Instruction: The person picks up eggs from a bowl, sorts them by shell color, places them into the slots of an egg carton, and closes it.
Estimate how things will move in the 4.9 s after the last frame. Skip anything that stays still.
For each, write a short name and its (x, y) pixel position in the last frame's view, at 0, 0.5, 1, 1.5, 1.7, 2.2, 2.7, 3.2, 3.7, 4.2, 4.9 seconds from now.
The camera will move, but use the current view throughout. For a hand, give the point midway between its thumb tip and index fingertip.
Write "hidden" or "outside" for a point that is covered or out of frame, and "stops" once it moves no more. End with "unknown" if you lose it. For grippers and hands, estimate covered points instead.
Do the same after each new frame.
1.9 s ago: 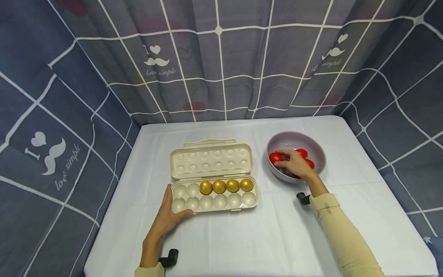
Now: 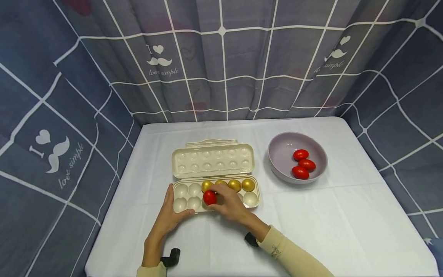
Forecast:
red egg: (300, 172) (300, 172) (300, 172) (300, 172) (300, 172) (300, 172) (300, 172) (300, 172) (297, 171) (286, 167) (279, 163)
right hand: (205, 202) (204, 204) (205, 204) (212, 198) (226, 189) (281, 170) (309, 169) (306, 166) (296, 164) (286, 163) (279, 164)

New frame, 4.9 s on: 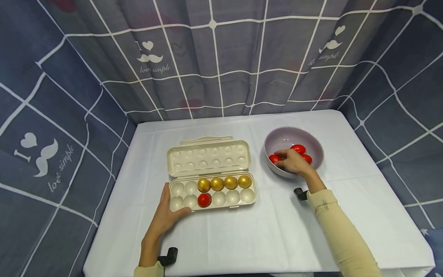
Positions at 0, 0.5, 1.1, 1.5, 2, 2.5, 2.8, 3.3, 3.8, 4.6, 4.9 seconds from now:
red egg: (275, 159) (276, 158) (278, 151) (251, 161) (229, 185) (217, 197) stops
right hand: (275, 160) (275, 158) (278, 151) (252, 162) (227, 186) (212, 201) (212, 201) (217, 201) (228, 189) (300, 168) (306, 160)

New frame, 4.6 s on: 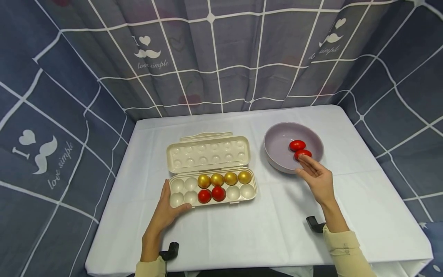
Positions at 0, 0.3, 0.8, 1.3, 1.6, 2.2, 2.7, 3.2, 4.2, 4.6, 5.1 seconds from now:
red egg: (303, 155) (303, 155) (301, 156) (298, 157) (292, 154) (283, 154) (277, 156) (277, 155) (283, 145) (260, 157) (236, 182)
right hand: (300, 164) (305, 156) (303, 145) (297, 148) (293, 150) (284, 152) (277, 156) (277, 156) (283, 146) (260, 159) (233, 185)

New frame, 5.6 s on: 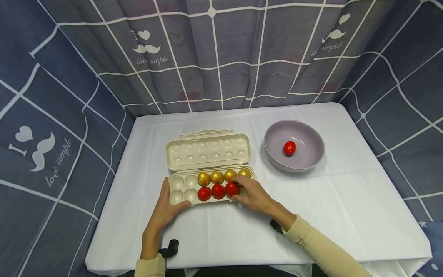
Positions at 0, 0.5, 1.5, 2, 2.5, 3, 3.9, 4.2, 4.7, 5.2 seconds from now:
red egg: (289, 148) (289, 148) (289, 148) (289, 148) (289, 148) (291, 148) (274, 153) (275, 154) (274, 153) (277, 148)
right hand: (229, 193) (230, 193) (260, 169) (289, 159) (289, 153) (288, 144) (277, 153) (277, 154) (277, 153) (279, 150)

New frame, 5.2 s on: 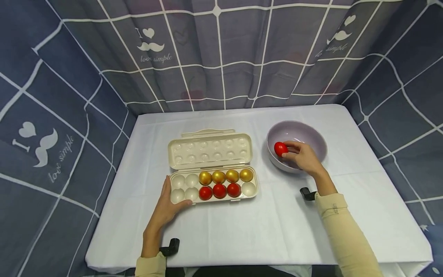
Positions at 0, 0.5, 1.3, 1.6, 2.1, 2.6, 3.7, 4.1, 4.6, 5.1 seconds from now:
red egg: (280, 148) (281, 147) (250, 181) (249, 185) (247, 187) (247, 189) (249, 191) hidden hidden hidden
cream plastic egg carton: (212, 168) (212, 168) (212, 168) (212, 168) (212, 168) (212, 168) (212, 175) (209, 186) stops
right hand: (282, 150) (284, 148) (249, 182) (247, 187) (245, 189) (245, 191) (248, 147) (239, 181) (229, 198) (229, 199)

